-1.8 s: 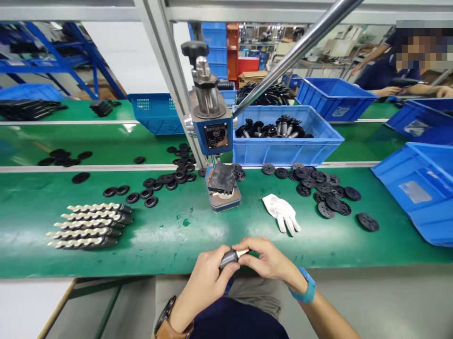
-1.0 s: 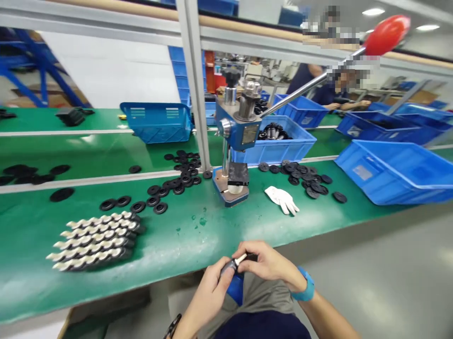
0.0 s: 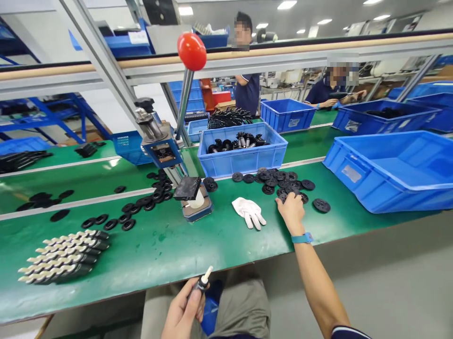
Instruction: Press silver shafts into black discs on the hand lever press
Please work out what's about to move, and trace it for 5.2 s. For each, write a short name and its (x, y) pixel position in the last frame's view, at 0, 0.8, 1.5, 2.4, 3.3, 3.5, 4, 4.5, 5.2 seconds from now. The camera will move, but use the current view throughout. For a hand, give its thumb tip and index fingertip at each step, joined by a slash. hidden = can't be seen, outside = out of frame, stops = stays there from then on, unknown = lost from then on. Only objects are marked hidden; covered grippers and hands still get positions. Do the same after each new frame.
silver shaft with white tip: (201, 284) (213, 265) (196, 275) (179, 278) (163, 285) (157, 294) (128, 305) (107, 302) hidden
large black disc: (285, 198) (239, 237) (210, 255) (192, 259) (170, 277) (160, 286) (139, 288) (109, 299) (159, 284)
small black ring disc: (128, 224) (128, 224) (128, 224) (128, 224) (128, 224) (128, 224) (128, 224) (128, 231) (132, 280)
left hand: (200, 287)/(207, 288) (214, 264)/(221, 266) (202, 275)/(206, 275) (184, 281)/(188, 281) (163, 290)/(167, 288) (155, 303)/(160, 298) (128, 299)/(145, 287) (103, 304)/(124, 285) (153, 275)/(165, 278)
right hand: (277, 200)/(286, 198) (246, 233)/(233, 230) (218, 273)/(206, 244) (195, 280)/(184, 250) (167, 302)/(157, 262) (156, 314)/(139, 270) (128, 269)/(129, 259) (122, 238)/(124, 228) (143, 293)/(119, 265)

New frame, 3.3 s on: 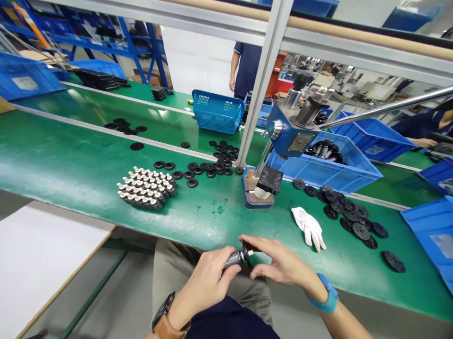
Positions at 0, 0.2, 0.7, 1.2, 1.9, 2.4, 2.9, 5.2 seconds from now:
silver shaft with white tip: (235, 258) (233, 265) (198, 256) (188, 247) hidden hidden hidden hidden
large black disc: (246, 255) (241, 261) (203, 246) (181, 246) (230, 252) (232, 266) (235, 268) hidden
small black ring disc: (193, 183) (193, 183) (193, 183) (195, 187) (242, 251) (244, 263) (243, 265) (244, 269)
left hand: (237, 264)/(237, 262) (233, 272)/(236, 270) (204, 253)/(209, 247) (192, 250)/(197, 237) (226, 243)/(229, 249) (230, 249)/(227, 256) (233, 250)/(228, 259) unknown
right hand: (249, 281)/(239, 236) (247, 289)/(237, 240) (204, 225)/(201, 215) (191, 191)/(193, 182) (245, 266)/(236, 232) (246, 279)/(233, 247) (244, 280)/(232, 251) (245, 293)/(236, 251)

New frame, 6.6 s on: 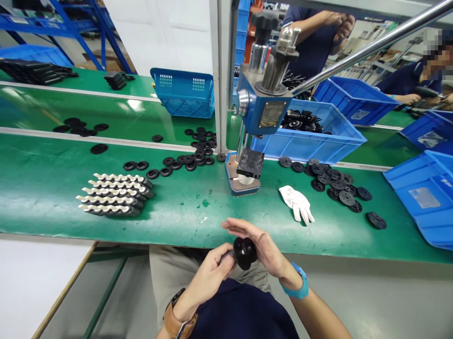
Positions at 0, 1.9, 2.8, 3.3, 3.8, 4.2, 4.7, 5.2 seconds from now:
silver shaft with white tip: (232, 254) hidden hidden (224, 236) (248, 147) stops
large black disc: (241, 253) (238, 274) (241, 281) (241, 236) (253, 163) stops
small black ring disc: (249, 250) (249, 277) (251, 284) (252, 234) (256, 170) stops
press lever with red knob: (375, 44) (375, 44) (375, 44) (375, 44) (375, 44) (375, 44) (378, 102) (352, 129)
left hand: (235, 254)/(239, 262) (245, 272)/(248, 250) (249, 272)/(252, 267) (234, 235)/(229, 230) (254, 149)/(251, 150) (257, 149)/(254, 154) (257, 150)/(253, 156) (255, 152)/(256, 153)
right hand: (259, 241)/(228, 222) (230, 280)/(220, 270) (236, 286)/(222, 281) (256, 239)/(250, 217) (309, 202)/(308, 183) unknown

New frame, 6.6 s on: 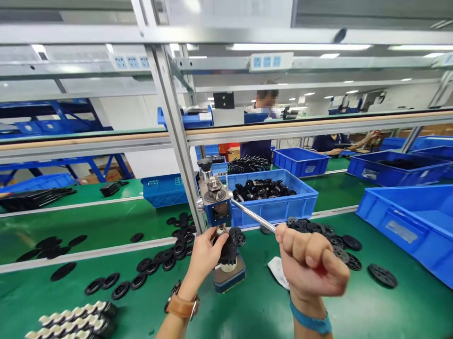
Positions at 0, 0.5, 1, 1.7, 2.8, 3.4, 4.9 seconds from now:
silver shaft with white tip: (222, 232) (221, 287) (216, 324) (276, 201) hidden hidden hidden
large black disc: (226, 245) (225, 285) (215, 321) (282, 212) hidden hidden hidden
small black ring disc: hidden (227, 285) (218, 322) (284, 216) hidden hidden hidden
press lever with red knob: (266, 224) (265, 174) stops
silver shaft with white tip: hidden hidden hidden hidden (101, 327) outside outside
left hand: (227, 232)/(228, 233) (208, 272)/(215, 267) (214, 310)/(222, 292) (209, 338)/outside (107, 329)/(112, 332) outside outside
right hand: (327, 252)/(315, 268) (259, 299)/(254, 257) outside/(231, 300) (290, 201)/(278, 207) outside outside/(208, 338) outside

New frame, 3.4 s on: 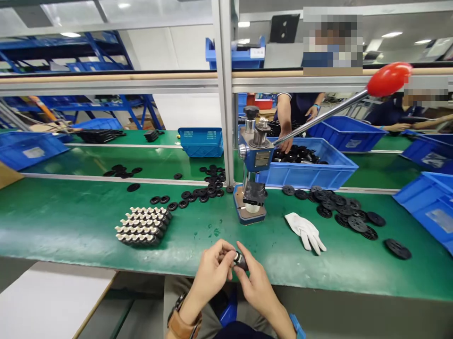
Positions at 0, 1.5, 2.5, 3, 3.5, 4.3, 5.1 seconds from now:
silver shaft with white tip: (239, 260) (249, 280) (247, 275) (249, 262) (241, 250) (241, 258) (238, 261)
large black disc: (357, 223) (357, 223) (357, 223) (357, 223) (359, 224) (250, 244) (248, 252)
left hand: (235, 249)/(235, 254) (253, 285)/(249, 279) (250, 277)/(247, 275) (254, 260)/(248, 259) (243, 244)/(247, 248) (244, 248)/(245, 262) (248, 260)/(245, 256)
right hand: (236, 266)/(235, 242) (258, 281)/(252, 270) (255, 280)/(249, 268) (262, 262)/(259, 249) (354, 222)/(353, 218) (254, 247)/(248, 239) (256, 263)/(252, 236)

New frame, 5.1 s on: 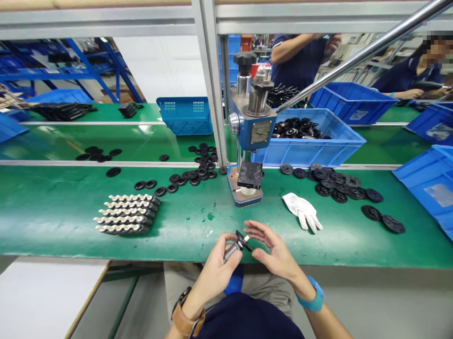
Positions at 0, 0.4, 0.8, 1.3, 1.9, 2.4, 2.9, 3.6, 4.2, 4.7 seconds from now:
silver shaft with white tip: (233, 250) (236, 261) (233, 258) (202, 251) (195, 254) hidden hidden hidden hidden hidden
large black disc: (243, 241) (246, 258) (242, 256) (205, 242) (197, 245) (224, 247) (226, 269) (229, 279) stops
small black ring disc: (212, 174) (212, 174) (212, 174) (212, 174) (213, 195) (230, 247) (229, 272) (229, 282) (226, 282) (227, 279)
left hand: (243, 250)/(240, 243) (235, 265)/(235, 261) (233, 263)/(233, 258) (207, 248)/(209, 246) (203, 250)/(206, 238) (229, 252)/(230, 238) (230, 267)/(238, 258) (232, 274)/(242, 267) (230, 274)/(230, 278) (230, 270)/(237, 272)
right hand: (252, 252)/(247, 223) (248, 278)/(238, 239) (245, 273)/(235, 236) (205, 185)/(207, 174) (210, 198)/(212, 184) (233, 258)/(220, 238) (235, 284)/(215, 263) (241, 294)/(220, 270) (234, 297)/(217, 271) (237, 296)/(219, 269)

